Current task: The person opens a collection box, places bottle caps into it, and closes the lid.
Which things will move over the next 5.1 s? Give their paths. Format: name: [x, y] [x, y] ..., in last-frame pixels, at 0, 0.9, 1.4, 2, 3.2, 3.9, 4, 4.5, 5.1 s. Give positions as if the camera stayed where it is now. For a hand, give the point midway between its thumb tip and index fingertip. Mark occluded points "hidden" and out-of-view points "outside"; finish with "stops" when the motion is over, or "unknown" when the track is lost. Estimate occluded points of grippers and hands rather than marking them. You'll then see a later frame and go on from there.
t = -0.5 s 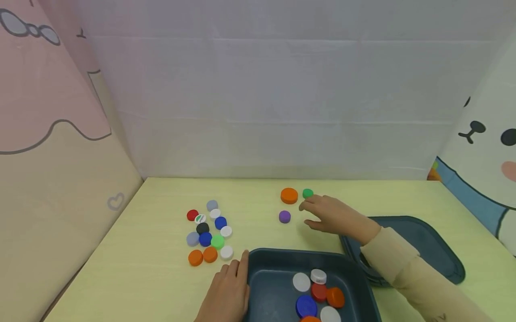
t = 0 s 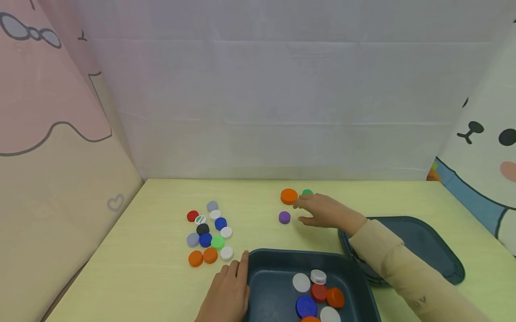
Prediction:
purple bottle cap: [285, 217] [285, 217] [286, 217] [294, 216] [323, 250] [333, 297] [334, 305] [341, 319] outside
right hand: [296, 215] [286, 217] [287, 220] [296, 219] [323, 254] [329, 302] [330, 309] outside outside

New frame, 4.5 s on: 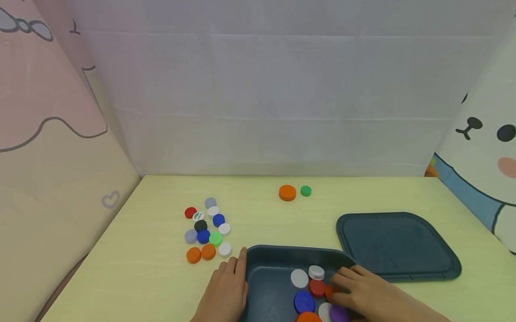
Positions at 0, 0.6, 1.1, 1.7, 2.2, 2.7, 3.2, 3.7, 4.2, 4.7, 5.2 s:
right hand: [330, 319] outside [327, 300] [323, 257] [320, 226] [320, 206] [318, 199] [319, 189] [313, 185] [307, 188] [307, 191]

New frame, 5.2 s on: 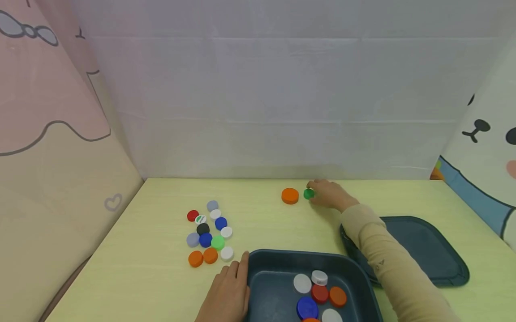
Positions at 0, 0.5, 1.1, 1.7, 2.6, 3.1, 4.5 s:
green bottle cap: [309, 193] [310, 195] [315, 200] [324, 207] [332, 262] [338, 302] [352, 316]
right hand: [309, 194] [311, 197] [316, 201] [325, 210] [329, 265] [333, 306] [323, 281]

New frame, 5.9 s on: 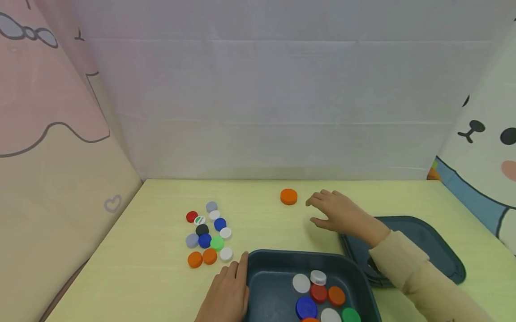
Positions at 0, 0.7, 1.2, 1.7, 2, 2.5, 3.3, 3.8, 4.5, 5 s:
large orange bottle cap: [289, 196] [289, 196] [289, 196] [287, 196] [288, 196] [289, 197] [297, 197] [305, 206] [315, 235] [324, 273]
right hand: [309, 214] [300, 195] [293, 194] [291, 198] [290, 200] [291, 201] [299, 201] [308, 210] [317, 239] [322, 277]

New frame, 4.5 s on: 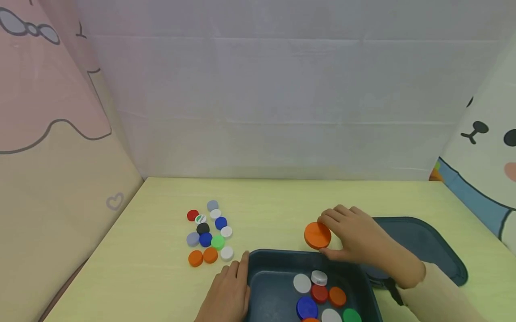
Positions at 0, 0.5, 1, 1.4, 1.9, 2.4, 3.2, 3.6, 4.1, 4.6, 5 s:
purple bottle cap: hidden hidden hidden hidden hidden hidden hidden [345, 319] [339, 295] [335, 286] [335, 286]
green bottle cap: [352, 316] [352, 316] [352, 316] [352, 316] [352, 316] [352, 316] [352, 316] [347, 297] [340, 275] [337, 267] [337, 267]
large orange bottle cap: [318, 235] [327, 273] [327, 295] [326, 299] [324, 300] [324, 299] [324, 299] [321, 281] [317, 262] [314, 254] [314, 254]
dark blue plastic box: [311, 299] [311, 299] [311, 299] [311, 299] [311, 299] [311, 299] [307, 298] [305, 286] [302, 266] [299, 258] [298, 258]
right hand: [319, 239] [325, 277] [323, 299] [322, 303] [321, 300] [340, 276] [353, 279] [350, 262] [345, 242] [344, 235] [344, 235]

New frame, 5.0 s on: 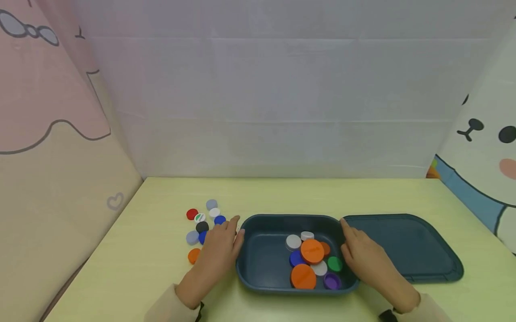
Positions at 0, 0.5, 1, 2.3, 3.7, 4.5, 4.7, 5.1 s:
small orange bottle cap: [194, 256] [194, 256] [194, 256] [196, 256] [249, 230] [279, 246] [281, 249] [282, 253]
left hand: [240, 226] [209, 234] [195, 252] [194, 260] [246, 233] [278, 246] [279, 248] [280, 252]

